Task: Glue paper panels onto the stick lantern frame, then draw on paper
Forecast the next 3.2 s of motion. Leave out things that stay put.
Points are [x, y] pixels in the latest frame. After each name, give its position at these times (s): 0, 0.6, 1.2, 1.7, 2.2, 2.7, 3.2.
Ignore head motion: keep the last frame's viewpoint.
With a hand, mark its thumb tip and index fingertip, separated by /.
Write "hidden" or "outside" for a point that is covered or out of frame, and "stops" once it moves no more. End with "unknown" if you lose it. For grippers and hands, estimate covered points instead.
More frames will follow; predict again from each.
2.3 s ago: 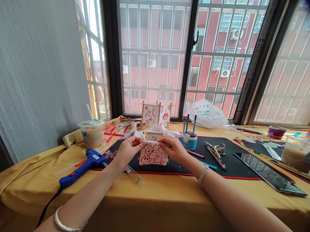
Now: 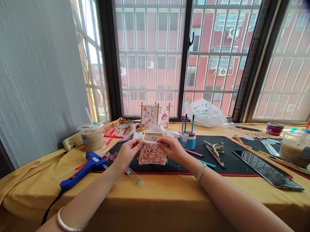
stick lantern frame with red cat-face paper panel: [153, 150] [157, 149] [157, 150] [156, 150] [154, 150] [133, 144] [126, 146]
blue hot glue gun: [87, 166] [87, 166] [89, 165] [89, 160] [130, 147] [139, 149] [129, 149]
left hand: [145, 141]/[147, 143] [139, 137]/[142, 141] [86, 168]/[76, 172] [83, 172]/[79, 178] [127, 158]/[123, 162] [129, 167]/[131, 161] [125, 165]/[127, 164]
right hand: [158, 144]/[155, 145] [166, 133]/[163, 135] [169, 132]/[165, 134] [165, 136]/[160, 139] [163, 135]/[161, 138] [147, 142]/[145, 140] [142, 140]/[140, 135]

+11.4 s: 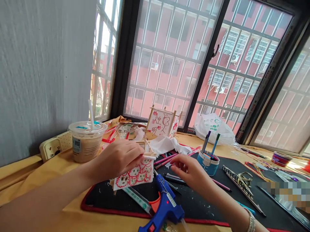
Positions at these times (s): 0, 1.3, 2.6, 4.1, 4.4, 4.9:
stick lantern frame with red cat-face paper panel: [136, 169] [142, 163] [142, 162] [143, 166] stops
left hand: [141, 156]/[140, 158] [140, 152]/[136, 158] [138, 153]/[133, 152] [144, 161]/[140, 164] [144, 160]/[140, 162] [141, 155]/[139, 159]
right hand: [172, 168]/[169, 168] [158, 157]/[158, 159] [156, 159]/[154, 154] [149, 165]/[150, 167] [155, 165]/[147, 161] [154, 167]/[149, 162]

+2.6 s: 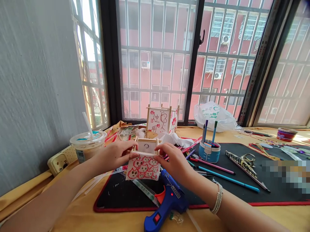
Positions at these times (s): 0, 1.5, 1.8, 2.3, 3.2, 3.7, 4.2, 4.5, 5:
stick lantern frame with red cat-face paper panel: [144, 161] [144, 165] [144, 163] [143, 164] [146, 162] [148, 157] [151, 151] [150, 153] [151, 149]
left hand: [138, 154]/[135, 154] [144, 161]/[141, 163] [144, 160]/[141, 161] [140, 155]/[140, 159] [146, 157]/[147, 153] [149, 165]/[150, 165] [149, 168]/[152, 166] [147, 168]/[153, 164] [143, 163]/[151, 155]
right hand: [156, 157]/[154, 152] [150, 163]/[151, 165] [155, 162]/[147, 160] [154, 164]/[149, 160] [155, 160]/[147, 158] [155, 166]/[152, 166] [152, 166]/[151, 169] [150, 167]/[151, 167] [152, 168]/[151, 170]

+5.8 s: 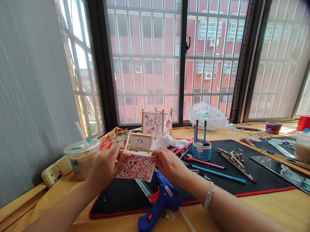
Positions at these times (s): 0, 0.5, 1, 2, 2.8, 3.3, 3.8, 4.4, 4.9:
stick lantern frame with red cat-face paper panel: [138, 158] [135, 162] [135, 156] [144, 144] [137, 137] [140, 154] [140, 156] [138, 156] [138, 156]
blue hot glue gun: [163, 198] [163, 198] [163, 198] [163, 198] [163, 198] [163, 198] [163, 198] [158, 174] [150, 163]
crumpled white tissue: [167, 142] [167, 142] [167, 142] [167, 142] [154, 148] [161, 143] [162, 143] [161, 143] [163, 141]
left hand: [128, 154]/[125, 152] [127, 145]/[122, 156] [125, 141]/[124, 150] [136, 155]/[127, 133] [134, 152]/[132, 145] [139, 165]/[141, 161] [139, 179]/[132, 181] [145, 199]/[139, 203] [146, 182]/[141, 186]
right hand: [154, 158]/[151, 159] [154, 151]/[155, 147] [146, 164]/[149, 162] [154, 150]/[158, 147] [161, 147]/[161, 142] [160, 154]/[160, 158] [163, 148]/[163, 153] [169, 149]/[168, 153] [148, 167]/[142, 166]

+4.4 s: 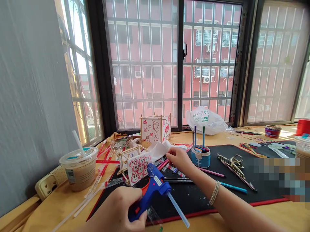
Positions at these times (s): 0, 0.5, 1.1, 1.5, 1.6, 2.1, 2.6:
stick lantern frame with red cat-face paper panel: [136, 166] [136, 166] [138, 166] [138, 166] [138, 166] [130, 157] [132, 157]
blue hot glue gun: [154, 186] [150, 175] [157, 173] [161, 175] [160, 174] [160, 184] [156, 185]
left hand: [141, 212]/[135, 217] [143, 193]/[138, 198] [124, 170]/[124, 171] [135, 192]/[140, 174] [135, 190]/[139, 175] [128, 163]/[127, 160] [129, 159]/[129, 162]
right hand: [167, 156]/[167, 160] [145, 179]/[139, 176] [152, 174]/[149, 174] [157, 174]/[151, 184] [157, 174]/[149, 186] [146, 189]/[143, 208] [145, 187]/[142, 206]

